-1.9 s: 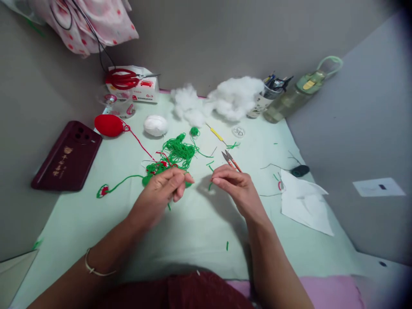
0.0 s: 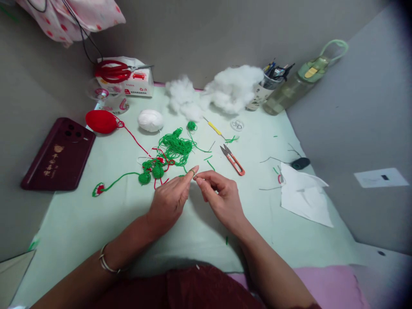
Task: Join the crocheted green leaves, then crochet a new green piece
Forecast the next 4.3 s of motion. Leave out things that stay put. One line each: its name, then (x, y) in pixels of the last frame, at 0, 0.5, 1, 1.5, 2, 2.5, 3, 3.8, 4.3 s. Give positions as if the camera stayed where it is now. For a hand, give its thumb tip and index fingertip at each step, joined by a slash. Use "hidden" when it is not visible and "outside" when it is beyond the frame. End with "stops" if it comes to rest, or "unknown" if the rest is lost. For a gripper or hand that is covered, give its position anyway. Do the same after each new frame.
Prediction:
metal yarn needle: (194, 178) (194, 179) (194, 178) (194, 178) (191, 180) (190, 179) (187, 180) stops
left hand: (188, 184)/(200, 165) (188, 184)/(198, 167) (187, 186)/(197, 170) (184, 184)/(195, 168) (183, 183)/(194, 170) (185, 180)/(184, 179) (186, 178)/(183, 182) (185, 177)/(182, 179) (184, 179)/(179, 183)
right hand: (198, 180)/(192, 182) (196, 179)/(193, 186) (194, 179)/(191, 185) (194, 180)/(193, 188) (192, 180)/(193, 189) (193, 182)/(189, 185) (192, 184)/(189, 188) stops

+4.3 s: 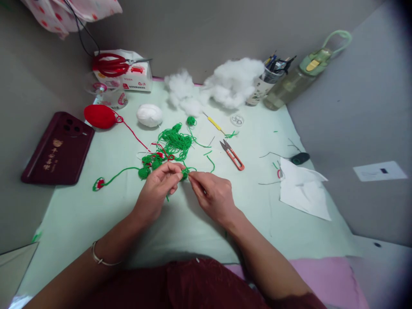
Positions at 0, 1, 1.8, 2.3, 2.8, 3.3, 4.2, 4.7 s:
metal yarn needle: (186, 174) (199, 172) (211, 161) (199, 173) (192, 177) (192, 177) (192, 174) (196, 172)
left hand: (183, 173)/(179, 177) (186, 171)/(185, 170) (194, 179)/(194, 177) (185, 176)/(195, 182) (183, 180)/(197, 166) stops
right hand: (193, 178)/(187, 183) (195, 171)/(196, 173) (209, 162)/(210, 166) (193, 172)/(194, 176) (196, 176)/(190, 182) (195, 177)/(185, 181) (194, 177)/(187, 179) (196, 174)/(193, 183)

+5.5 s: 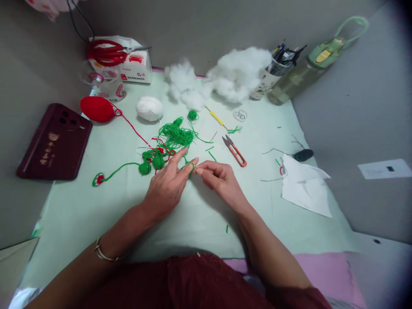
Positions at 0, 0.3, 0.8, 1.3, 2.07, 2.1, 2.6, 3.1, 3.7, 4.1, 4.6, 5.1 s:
cluster of green and red crocheted pieces: (152, 160) (152, 160) (152, 160) (152, 160) (152, 160) (152, 160) (152, 160) (154, 157) (180, 173) stops
small green crocheted ball with yarn tail: hidden hidden hidden hidden hidden hidden hidden (184, 176) (177, 184) (186, 176) (199, 165) (199, 162)
metal yarn needle: (195, 170) (193, 173) (189, 172) (188, 171) (195, 174) (196, 175) (242, 169) (227, 171) (196, 175) (194, 175) (200, 172) (197, 172)
left hand: (187, 173)/(196, 161) (186, 173)/(195, 163) (187, 170)/(184, 170) (185, 169)/(180, 175) (195, 177)/(194, 173) (198, 181)/(196, 178) (200, 192)/(205, 177) (152, 150)/(154, 151) (179, 163)/(179, 165) (182, 164)/(182, 167) (181, 163)/(179, 177) (182, 164)/(178, 177)
right hand: (194, 172)/(193, 179) (193, 171)/(193, 178) (192, 175)/(187, 178) (195, 175)/(190, 179) (199, 174)/(199, 176) (199, 175)/(199, 177) (235, 174)/(234, 178) (223, 171)/(223, 174) (193, 178)/(201, 181) (191, 178)/(200, 181) (202, 168)/(209, 172) (204, 168)/(205, 174)

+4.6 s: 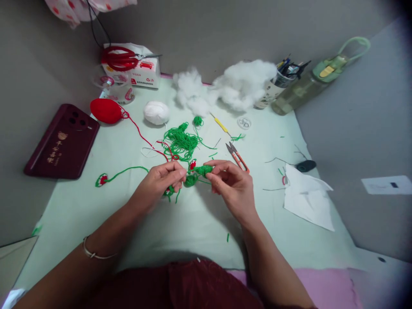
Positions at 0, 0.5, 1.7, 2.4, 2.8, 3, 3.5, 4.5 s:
cluster of green and red crocheted pieces: (184, 179) (183, 178) (189, 174) (190, 175) (190, 175) (189, 176) (188, 176) (189, 194)
small green crocheted ball with yarn tail: (204, 171) (203, 168) (199, 172) (199, 175) (198, 174) (196, 176) (194, 175) (195, 194)
metal yarn needle: (205, 179) (201, 178) (201, 177) (200, 177) (199, 177) (197, 179) (197, 180) (196, 185)
left hand: (186, 169)/(183, 182) (187, 169)/(183, 182) (193, 177)/(191, 180) (192, 180)/(194, 181) (190, 179)/(193, 181) (190, 178)/(190, 185) (192, 179)/(186, 182) (198, 187)/(193, 191)
right hand: (206, 174)/(213, 178) (209, 175)/(209, 180) (203, 175)/(204, 177) (202, 174)/(202, 176) (201, 177)/(199, 178) (200, 181)/(196, 181) (200, 181)/(199, 184) (195, 188)/(195, 187)

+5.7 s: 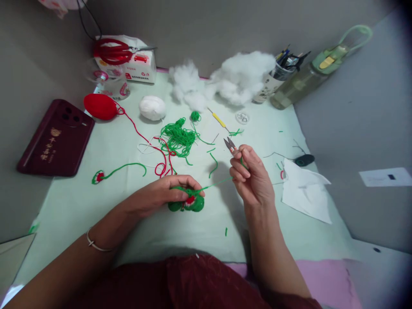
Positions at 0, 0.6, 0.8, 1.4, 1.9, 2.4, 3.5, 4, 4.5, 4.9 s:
cluster of green and red crocheted pieces: (185, 202) (185, 183) (184, 184) (184, 180) (185, 176) (184, 173) (180, 165) (182, 180) (190, 191) (192, 197)
small green crocheted ball with yarn tail: (198, 203) (197, 190) (196, 193) (194, 187) (195, 182) (195, 179) (190, 169) (191, 182) (201, 197) (204, 199)
metal yarn needle: (237, 151) (220, 165) (210, 172) (202, 177) (203, 173) (204, 169) (197, 168) (194, 177) (206, 172) (240, 152)
left hand: (195, 197)/(200, 194) (192, 188)/(194, 173) (193, 188)/(192, 171) (193, 188)/(190, 166) (194, 181)/(193, 164) (195, 184)/(193, 159) (186, 165)/(175, 153) (197, 188)/(193, 177) (203, 193)/(203, 188) (201, 194)/(200, 193)
right hand: (242, 149)/(243, 155) (230, 156)/(230, 161) (219, 163)/(219, 166) (212, 167)/(211, 173) (209, 166)/(209, 171) (206, 165)/(208, 174) (195, 170)/(197, 174) (195, 180)/(193, 183) (206, 164)/(207, 174) (246, 148)/(247, 152)

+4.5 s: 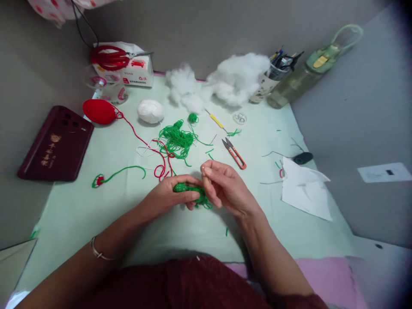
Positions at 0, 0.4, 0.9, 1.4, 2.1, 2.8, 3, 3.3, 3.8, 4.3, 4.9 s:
cluster of green and red crocheted pieces: (189, 192) (191, 198) (180, 179) (179, 177) (177, 178) (179, 182) (179, 179) (180, 180) stops
small green crocheted ball with yarn tail: (200, 197) (202, 200) (187, 178) (186, 177) (186, 179) (189, 181) (189, 177) (190, 178) stops
metal yarn needle: (203, 173) (237, 152) (204, 171) (198, 177) (196, 179) (198, 182) (197, 178) (199, 176) (199, 178) stops
left hand: (201, 194)/(202, 189) (199, 195)/(198, 194) (189, 183)/(187, 172) (186, 181)/(185, 169) (186, 184)/(182, 171) (187, 185)/(187, 175) (189, 179)/(190, 170) (194, 182)/(187, 170) (192, 181)/(191, 171) (195, 185)/(190, 174) (195, 184)/(190, 174)
right hand: (204, 164)/(205, 175) (243, 148)/(244, 151) (211, 170)/(205, 169) (204, 179)/(198, 181) (197, 181)/(195, 183) (198, 183)/(195, 186) (195, 179)/(195, 182) (200, 176)/(199, 177) (198, 180)/(199, 182) (197, 183)/(200, 184) (196, 181)/(195, 167)

